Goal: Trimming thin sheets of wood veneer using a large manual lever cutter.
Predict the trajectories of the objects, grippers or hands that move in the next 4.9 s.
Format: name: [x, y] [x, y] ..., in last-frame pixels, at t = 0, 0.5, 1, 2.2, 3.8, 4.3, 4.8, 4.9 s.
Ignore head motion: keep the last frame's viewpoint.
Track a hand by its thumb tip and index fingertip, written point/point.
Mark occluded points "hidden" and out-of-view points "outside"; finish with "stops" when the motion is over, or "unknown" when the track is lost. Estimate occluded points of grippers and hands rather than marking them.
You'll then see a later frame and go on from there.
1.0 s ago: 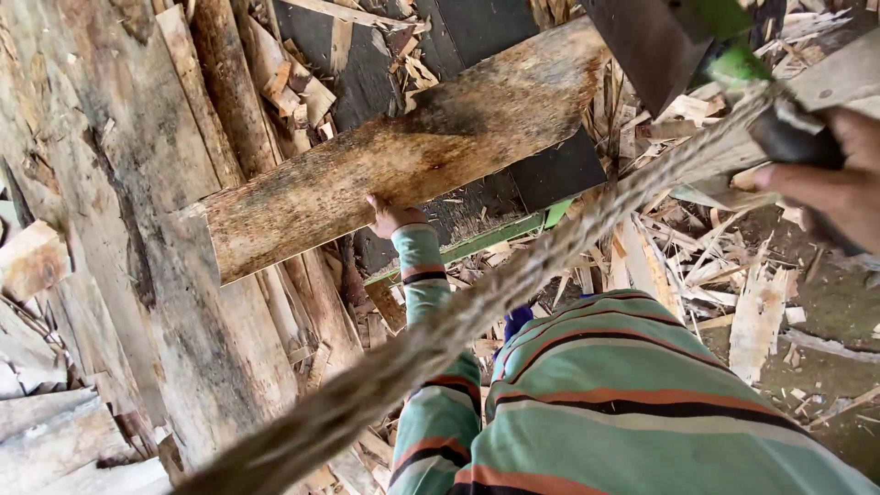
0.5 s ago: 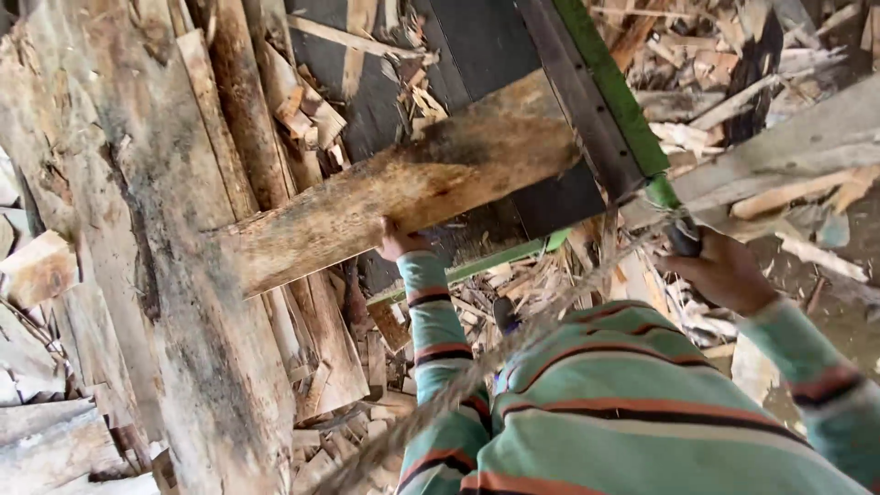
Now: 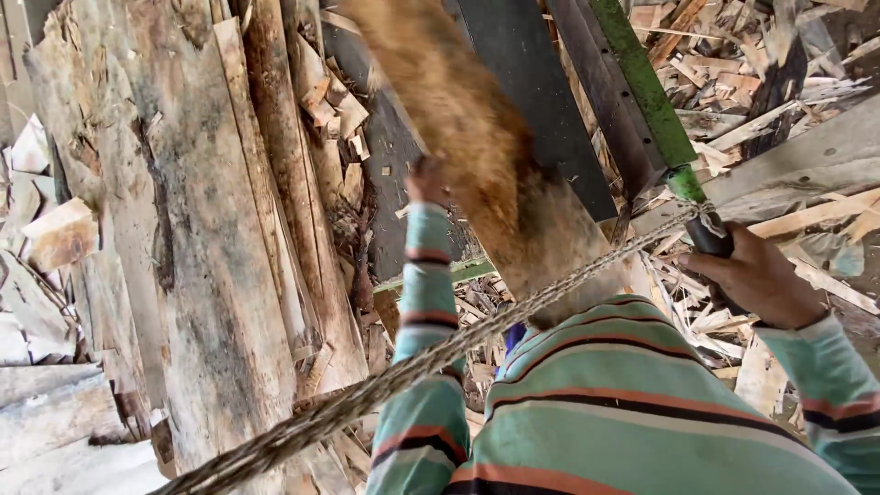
narrow brown veneer sheet: [474, 144] [514, 160] [530, 117] [504, 131] hidden hidden hidden hidden
wide pale veneer sheet with grey stains: [186, 227] [186, 227] [186, 227] [186, 227] [186, 227] [216, 253] [263, 274] [302, 277]
dark bark strip: [158, 206] [158, 206] [158, 206] [158, 206] [158, 206] [166, 221] [200, 224] [225, 227]
left hand: [442, 163]/[433, 157] [503, 291]/[514, 281] [540, 225]/[528, 216] [512, 245]/[500, 236] [318, 362]/[269, 356] [292, 376]/[279, 365] [327, 374]/[326, 359] [385, 370]/[385, 360]
right hand: [684, 261]/[704, 263] [686, 272]/[709, 259] [685, 281]/[694, 246] [685, 269]/[710, 256] unknown

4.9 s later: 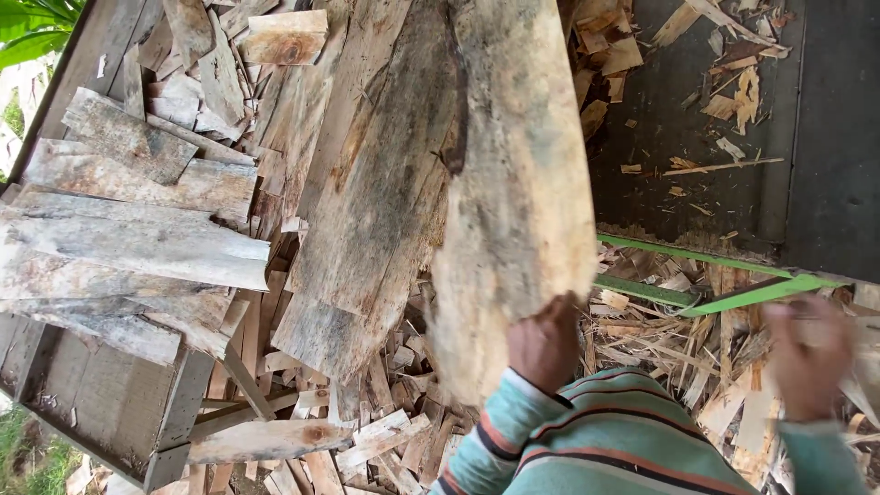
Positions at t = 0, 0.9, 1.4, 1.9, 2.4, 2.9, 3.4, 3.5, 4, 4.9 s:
wide pale veneer sheet with grey stains: [520, 179] [615, 192] [810, 227] [809, 278] [782, 281] [772, 291] [736, 288] [759, 279] [773, 245] [704, 269]
dark bark strip: [459, 96] hidden hidden [688, 109] [674, 107] [670, 103] [661, 108] [662, 101] [662, 104] [598, 112]
left hand: [567, 312]/[571, 302] [563, 304]/[551, 288] [673, 157]/[667, 154] [696, 180]/[702, 190] [682, 172]/[670, 166] [681, 164]/[672, 154] [677, 136]/[675, 134] [680, 128]/[679, 125] [690, 124]/[690, 119] [566, 177]/[572, 167]
right hand: [752, 312]/[745, 322] [682, 245]/[681, 228] outside outside outside outside [860, 396]/outside [814, 385]/[874, 350] [748, 337]/[826, 299] outside

